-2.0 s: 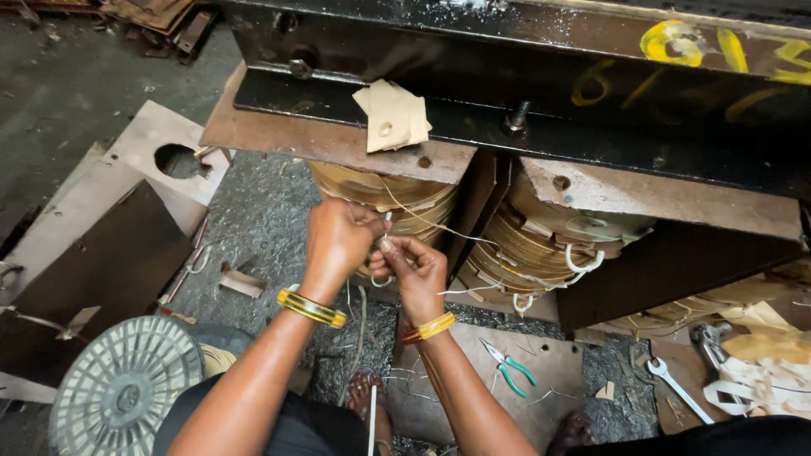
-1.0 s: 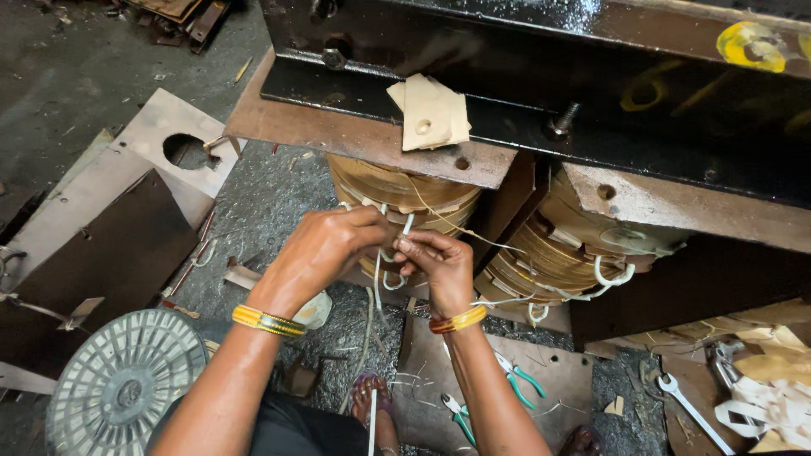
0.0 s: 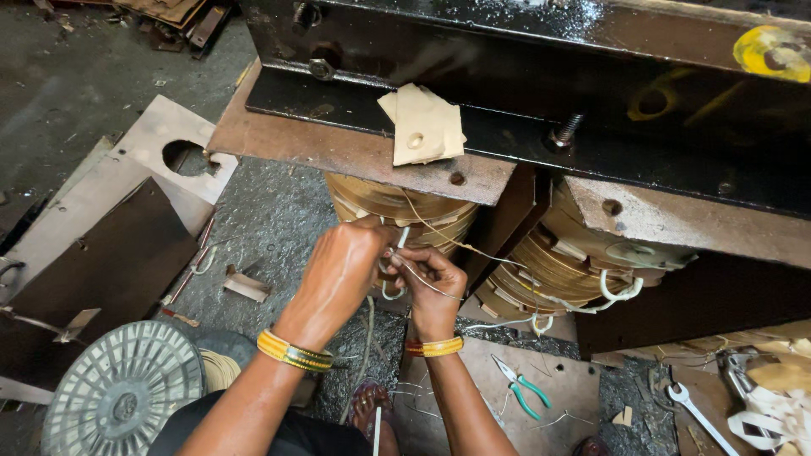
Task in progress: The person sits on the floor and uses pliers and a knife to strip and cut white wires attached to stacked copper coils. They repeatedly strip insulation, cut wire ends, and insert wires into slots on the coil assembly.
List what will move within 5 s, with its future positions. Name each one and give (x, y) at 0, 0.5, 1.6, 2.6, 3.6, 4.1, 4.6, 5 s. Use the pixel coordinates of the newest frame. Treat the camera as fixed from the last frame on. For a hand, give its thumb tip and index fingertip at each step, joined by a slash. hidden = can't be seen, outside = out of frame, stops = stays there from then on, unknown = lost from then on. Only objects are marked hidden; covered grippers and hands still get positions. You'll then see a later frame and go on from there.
thin bare wire piece: (421, 279) (425, 268) (424, 262) (424, 252) (418, 259) (415, 262) (404, 286) (395, 304)
right hand: (396, 259)/(398, 252) (394, 261)/(395, 255) (389, 260)/(389, 255) (393, 264)/(390, 256) (402, 257)/(388, 267) (400, 268)/(406, 262) (405, 259)/(405, 260) (409, 263)/(408, 255)

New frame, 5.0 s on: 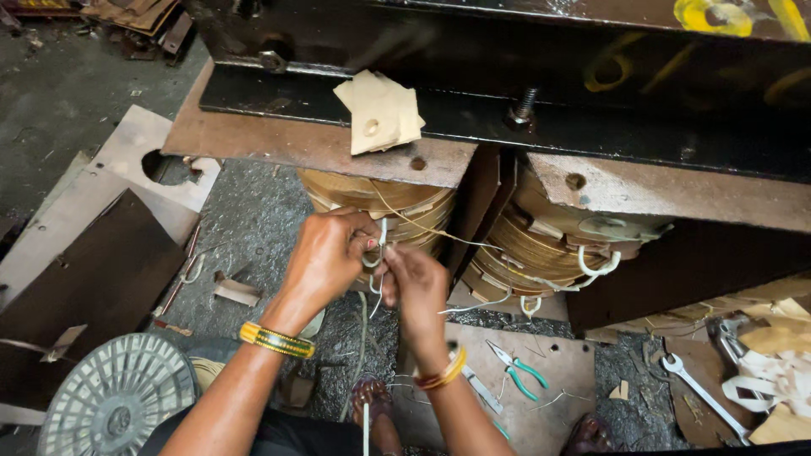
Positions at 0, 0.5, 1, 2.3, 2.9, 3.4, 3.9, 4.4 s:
green-handled long-nose pliers: (514, 366) (514, 366) (514, 366) (514, 366) (516, 365) (447, 334) (414, 255) (410, 251)
thin bare wire piece: (379, 296) (389, 274) (399, 250) (402, 286) hidden hidden hidden hidden
right hand: (391, 254)/(390, 246) (388, 250)/(389, 252) (397, 259)/(400, 251) (381, 244)/(394, 247) (507, 370)/(518, 347) (443, 347)/(447, 337) (415, 263)/(433, 231) (409, 250)/(427, 234)

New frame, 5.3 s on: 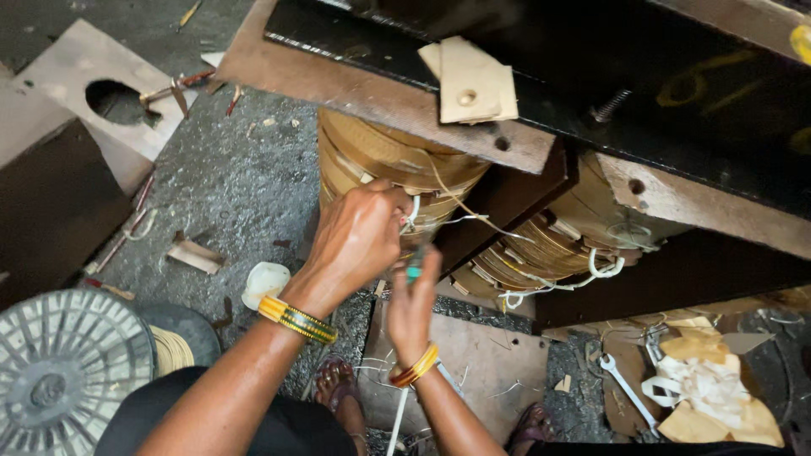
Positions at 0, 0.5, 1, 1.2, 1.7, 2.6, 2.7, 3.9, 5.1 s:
green-handled long-nose pliers: (416, 263) (434, 261) (432, 299) (437, 326) (457, 397) (492, 381) (488, 389) (439, 270) (439, 274)
left hand: (391, 216)/(402, 211) (401, 207)/(401, 205) (399, 207)/(397, 209) (401, 211)/(399, 208) (410, 207)/(407, 199) (398, 214)/(400, 214) (396, 214)/(399, 216) (403, 211)/(401, 209) (403, 211)/(401, 210)
right hand: (400, 265)/(416, 238) (420, 268)/(426, 254) (429, 314)/(438, 305) (430, 320)/(438, 299) (434, 228)/(433, 215) (465, 371)/(468, 349) (484, 395)/(487, 364) (425, 283)/(426, 281) (425, 281)/(432, 304)

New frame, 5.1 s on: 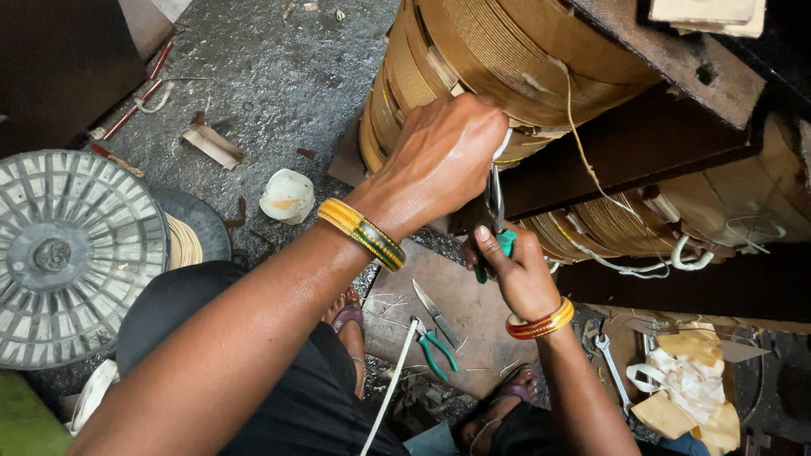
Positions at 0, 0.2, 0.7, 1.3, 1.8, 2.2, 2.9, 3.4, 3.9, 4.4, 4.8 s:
green-handled long-nose pliers: (497, 225) (494, 227) (498, 229) (504, 206) (491, 204) (487, 201) (464, 218) (470, 234) (470, 186) (455, 188) (468, 186)
thin bare wire piece: hidden hidden hidden hidden hidden hidden hidden (458, 203) (454, 201) (440, 210) (459, 218)
left hand: (481, 144)/(479, 143) (480, 144)/(478, 143) (481, 142)/(476, 144) (483, 142)/(478, 143) (475, 147)/(467, 148) (475, 147)/(468, 148) (475, 148)/(472, 144) (474, 143)/(472, 145) (463, 158)/(476, 145) (457, 166)/(476, 145) (456, 157)/(470, 145)
right hand: (476, 229)/(475, 254) (478, 230)/(472, 260) (482, 244)/(475, 247) (495, 223)/(514, 199) (480, 223)/(501, 207) (476, 222)/(498, 208) (438, 212)/(437, 219) (456, 244)/(429, 234) (461, 205)/(427, 194) (445, 206)/(426, 164) (479, 206)/(430, 219)

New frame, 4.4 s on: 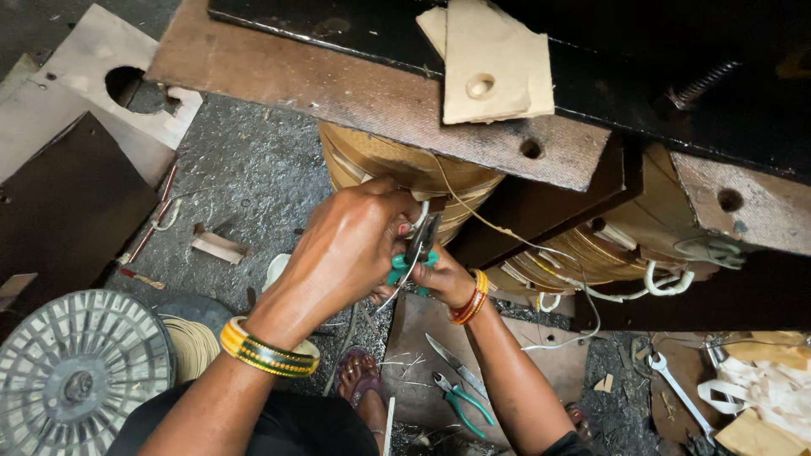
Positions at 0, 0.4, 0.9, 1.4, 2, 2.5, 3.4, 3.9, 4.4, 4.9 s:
green-handled long-nose pliers: (418, 251) (427, 260) (395, 385) (430, 284) (411, 264) (422, 282) (419, 295) (464, 396) (530, 384) (516, 395)
left hand: (398, 239)/(411, 216) (395, 232)/(406, 216) (391, 228)/(411, 216) (398, 228)/(411, 213) (401, 218)/(412, 213) (391, 221)/(406, 201) (406, 231)/(402, 212) (384, 228)/(385, 212) (391, 226)/(387, 209) (370, 228)/(391, 199)
right hand: (414, 269)/(394, 229) (431, 271)/(396, 289) (391, 389)/(393, 378) (425, 265)/(445, 245) (414, 250)/(426, 234) (403, 277)/(393, 263) (398, 293)/(390, 289) (445, 389)/(452, 383) (505, 367)/(508, 363) (500, 383)/(504, 375)

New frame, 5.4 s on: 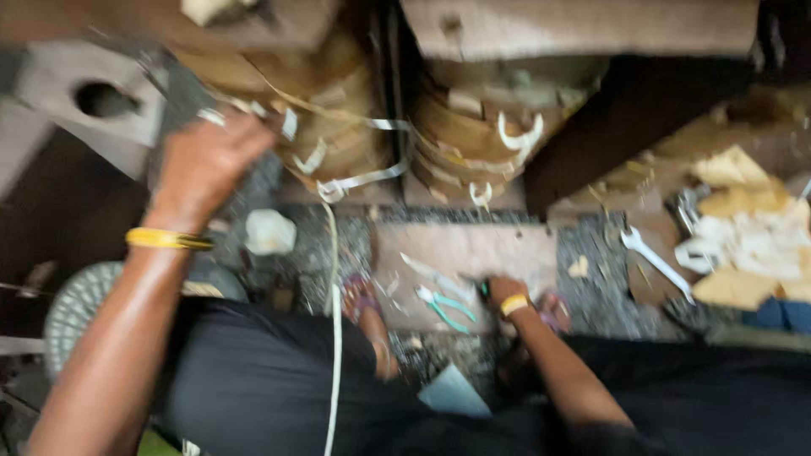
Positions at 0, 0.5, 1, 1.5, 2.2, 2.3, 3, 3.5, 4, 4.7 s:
green-handled long-nose pliers: (483, 286) (494, 261) stops
green-handled side cutters: (442, 305) (442, 305) (453, 304) (507, 290) (500, 292) (501, 294) (501, 296) (486, 315) (485, 316) (489, 329)
long white insulating sleeve: (336, 370) (375, 322) (441, 310) (457, 321) (465, 315) (468, 314) (461, 321) (461, 322) (475, 313) (466, 331)
left hand: (253, 152)/(272, 135) (378, 335)/(386, 307) (465, 275)/(474, 253) (483, 284)/(507, 262) (474, 296)/(499, 266) (475, 298)/(499, 268) (479, 294)/(502, 257) (485, 286)/(501, 252) (485, 283)/(493, 245) (485, 275)/(490, 238)
right hand: (489, 292)/(491, 289) (456, 287)/(454, 276) (456, 321)/(452, 313) (499, 306)/(494, 274) (492, 302)/(485, 271) (492, 303)/(485, 274) (491, 311)/(487, 292) (475, 331)/(469, 291) (474, 331)/(482, 314) (474, 340)/(481, 321)

